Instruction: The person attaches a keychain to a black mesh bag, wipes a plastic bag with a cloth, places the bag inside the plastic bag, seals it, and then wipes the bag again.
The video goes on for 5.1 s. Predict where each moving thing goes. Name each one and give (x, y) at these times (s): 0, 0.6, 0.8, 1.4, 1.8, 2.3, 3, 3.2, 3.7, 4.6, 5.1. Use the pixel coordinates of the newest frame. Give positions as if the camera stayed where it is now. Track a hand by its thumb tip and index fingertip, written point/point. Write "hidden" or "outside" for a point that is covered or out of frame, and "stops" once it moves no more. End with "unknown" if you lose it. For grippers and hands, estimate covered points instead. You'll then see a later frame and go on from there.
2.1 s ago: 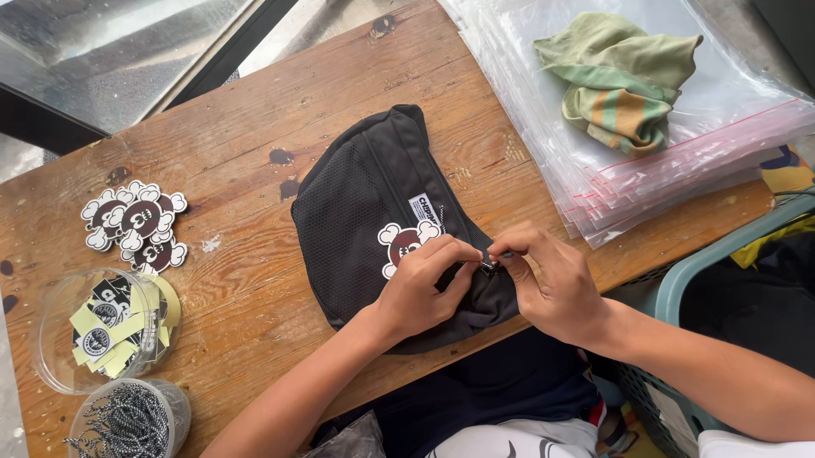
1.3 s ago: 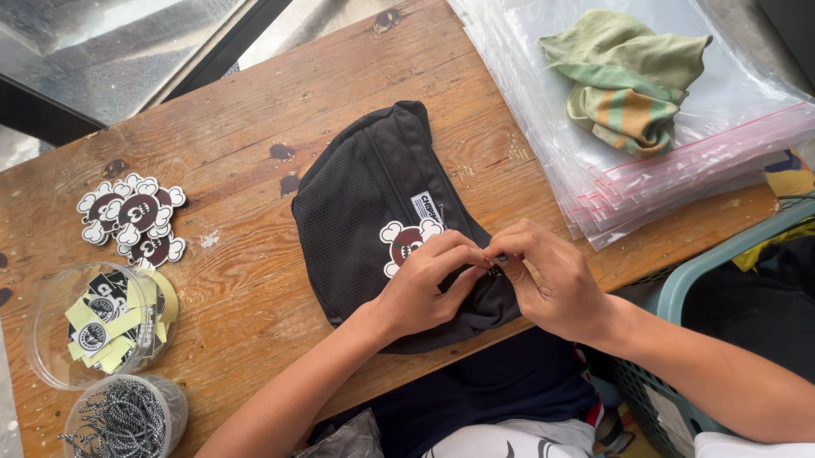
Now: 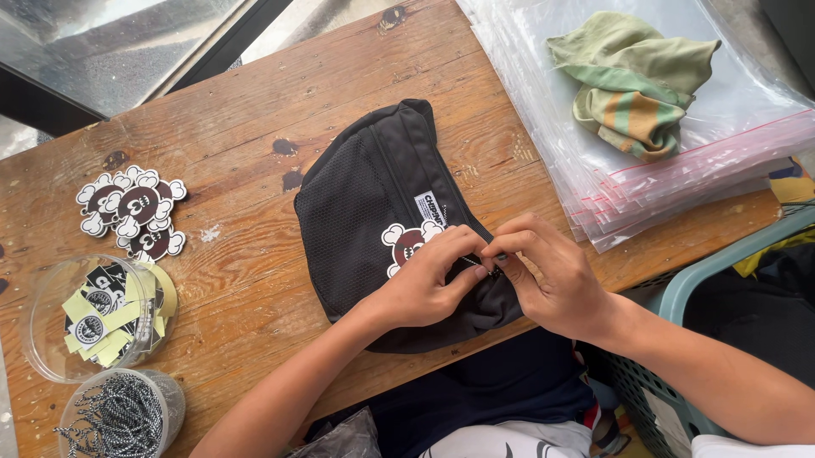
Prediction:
skull keychain tag with cord: (413, 248) (413, 248) (413, 248) (413, 251) (414, 251) (416, 249) (442, 252) (446, 258) (449, 272) (440, 280) (440, 276)
left hand: (489, 266)/(492, 269) (490, 272)/(488, 272) (491, 275)/(488, 275) (493, 273)/(491, 284) (485, 265)/(497, 264) (436, 246)/(468, 237) (447, 239)/(439, 236) (457, 244)/(456, 245) (460, 253)/(465, 250) (470, 263)/(472, 272) (469, 272)/(467, 274)
right hand: (496, 249)/(485, 258) (492, 250)/(481, 259) (490, 251)/(479, 259) (501, 283)/(513, 285) (493, 280)/(507, 289) (500, 267)/(510, 277) (487, 271)/(497, 277) (495, 255)/(499, 260) (496, 260)/(486, 258) (479, 263)/(470, 264) (481, 263)/(470, 269)

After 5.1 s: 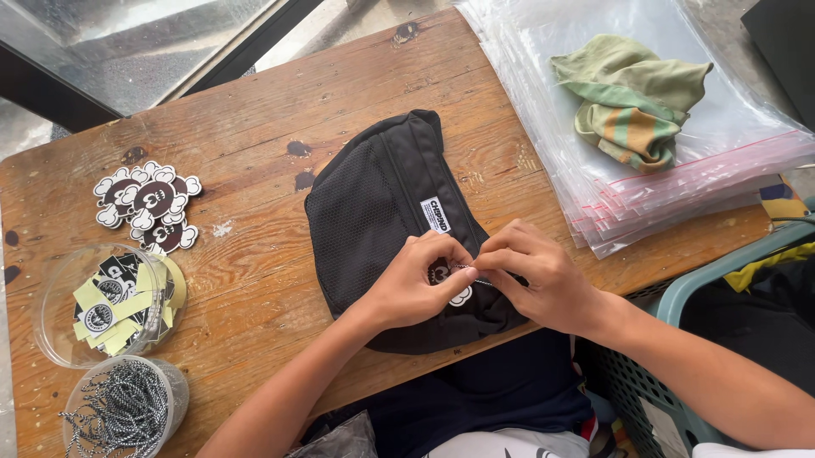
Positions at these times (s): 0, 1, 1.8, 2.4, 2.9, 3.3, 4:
skull keychain tag with cord: (444, 276) (443, 281) (445, 275) (443, 280) (445, 280) (463, 291) (451, 282)

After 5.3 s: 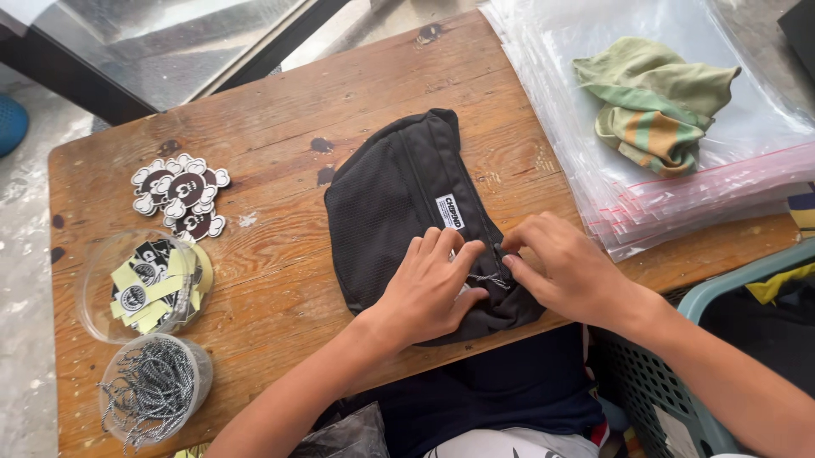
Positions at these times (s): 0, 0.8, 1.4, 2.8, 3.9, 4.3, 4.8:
black mesh bag: (414, 221) (412, 236) (785, 307) (750, 406) stops
skull keychain tag with cord: (463, 276) (414, 283) (685, 251) (741, 411) stops
green striped cloth: (656, 100) (656, 100) (656, 100) (624, 92) (410, 229) (385, 279) (365, 227)
clear zip plastic bag: hidden hidden hidden (663, 112) (433, 201) (433, 200) (420, 195)
left hand: (480, 292)/(480, 249) (431, 378)/(419, 322) (598, 250)/(581, 216) (625, 188)/(625, 177) (356, 238)/(359, 222) (355, 227)/(343, 186) (405, 314)/(331, 209)
right hand: (509, 257)/(506, 252) (430, 149)/(451, 129) outside (635, 123)/(634, 98) (402, 235)/(414, 215) (392, 309)/(353, 263) (364, 235)/(345, 224)

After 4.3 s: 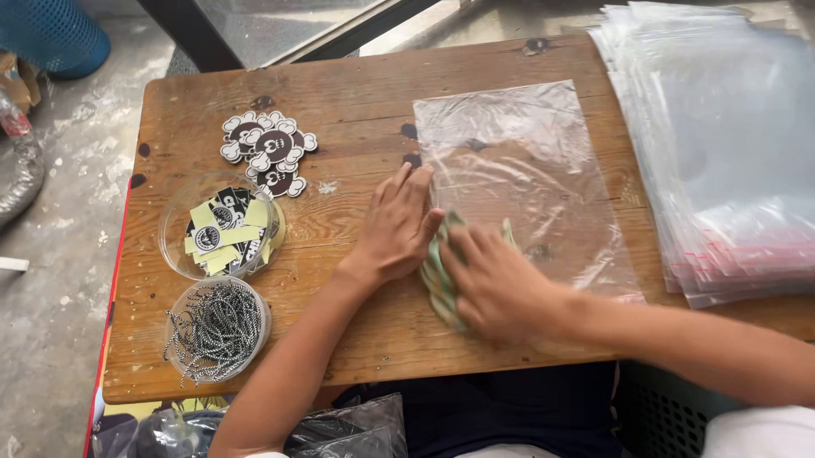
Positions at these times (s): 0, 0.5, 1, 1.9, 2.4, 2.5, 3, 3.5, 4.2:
green striped cloth: (456, 270) (441, 211) (420, 154) (544, 82) (528, 152) (571, 111) (559, 194) (618, 258) (457, 263)
clear zip plastic bag: (525, 204) (513, 195) (513, 197) (517, 214) (517, 211) (516, 211) (516, 208) (507, 207) (512, 200)
left hand: (445, 213)/(432, 171) (469, 309)/(420, 191) (477, 318)/(439, 194) (468, 341)/(442, 214) (468, 343)/(441, 215) (469, 330)/(446, 211) (464, 337)/(442, 216) (466, 334)/(443, 215) (453, 277)/(442, 210)
right hand: (457, 301)/(428, 248) (442, 223)/(427, 209) (434, 218)/(409, 169) (542, 102)/(544, 81) (529, 175)/(518, 155) (559, 120)/(563, 113) (558, 222)/(552, 195) (617, 289)/(624, 258) (459, 282)/(447, 262)

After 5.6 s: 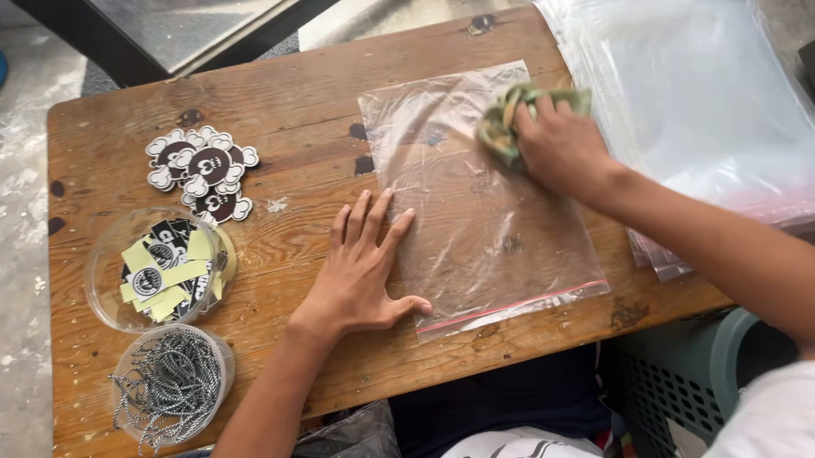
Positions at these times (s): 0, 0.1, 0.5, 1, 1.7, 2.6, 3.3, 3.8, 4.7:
green striped cloth: (520, 122) (533, 174) (512, 210) (404, 306) (505, 192) (619, 150) (624, 146) (545, 204) (425, 298)
clear zip plastic bag: (478, 201) (477, 200) (476, 201) (470, 196) (475, 197) (463, 137) (462, 187) (483, 201) (469, 206)
left hand: (437, 313)/(415, 207) (435, 312)/(413, 211) (426, 284)/(413, 215) (417, 285)/(385, 180) (418, 278)/(414, 213) (383, 142)/(392, 156) (401, 139)/(385, 143) (420, 230)/(416, 188) (406, 251)/(385, 168)
right hand: (522, 131)/(526, 115) (539, 185)/(539, 163) (520, 220)/(511, 197) (408, 308)/(383, 294) (509, 201)/(507, 181) (635, 124)/(590, 138) (622, 134)/(592, 143) (553, 196)/(535, 173) (429, 308)/(410, 286)

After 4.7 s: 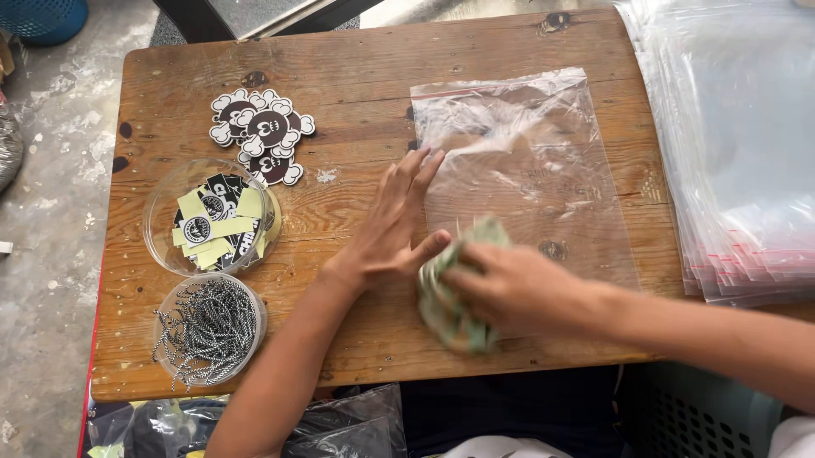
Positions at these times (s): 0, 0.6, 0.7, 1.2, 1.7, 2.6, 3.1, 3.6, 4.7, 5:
green striped cloth: (458, 290) (449, 163) (459, 171) (493, 242) (527, 255) (445, 311) (435, 114) (564, 58) (428, 327) (488, 120)
left hand: (451, 239)/(441, 155) (473, 279)/(441, 172) (471, 280)/(452, 179) (452, 284)/(456, 196) (461, 283)/(455, 197) (432, 235)/(451, 172) (455, 243)/(417, 157) (450, 253)/(446, 188) (434, 221)/(443, 186) (448, 247)/(453, 190)
right hand: (460, 300)/(445, 276) (423, 212)/(411, 179) (444, 202)/(432, 172) (499, 257)/(480, 227) (538, 268)/(529, 248) (446, 315)/(432, 294) (435, 128)/(435, 106) (567, 79)/(575, 58) (421, 345)/(410, 322) (485, 126)/(489, 111)

